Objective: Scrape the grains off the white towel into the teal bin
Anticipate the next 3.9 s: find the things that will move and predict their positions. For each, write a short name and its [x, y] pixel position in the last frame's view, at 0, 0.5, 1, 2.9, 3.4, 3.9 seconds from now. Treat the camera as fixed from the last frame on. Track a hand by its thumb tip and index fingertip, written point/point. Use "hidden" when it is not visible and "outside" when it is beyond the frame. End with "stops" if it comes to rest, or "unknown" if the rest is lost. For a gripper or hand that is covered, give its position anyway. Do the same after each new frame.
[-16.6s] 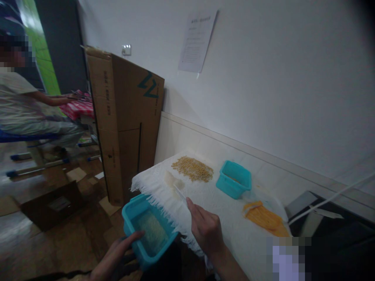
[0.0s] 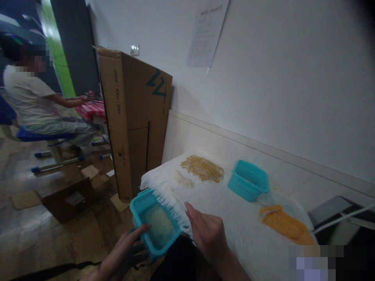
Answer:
white plastic scraper: [178, 200] [175, 184] [162, 200] [207, 175] [197, 181] [183, 196]
right hand: [192, 215]/[181, 201] [184, 194]/[178, 186] [180, 218]/[169, 207] [216, 178]/[212, 175] [208, 191]/[203, 185] [197, 211]/[189, 203]

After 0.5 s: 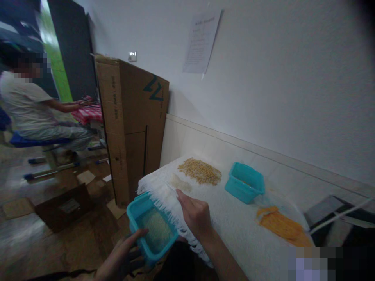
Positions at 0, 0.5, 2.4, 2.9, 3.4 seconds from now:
white plastic scraper: [172, 189] [159, 205] [204, 179] [195, 185] [180, 201]
left hand: [145, 234]/[143, 233] [135, 247]/[136, 229] [146, 226]/[145, 230] [144, 227]/[143, 229] [144, 229]/[144, 229]
right hand: [181, 198]/[175, 191] [177, 224]/[166, 212] [213, 182]/[209, 179] [205, 195]/[201, 189] [194, 216]/[186, 208]

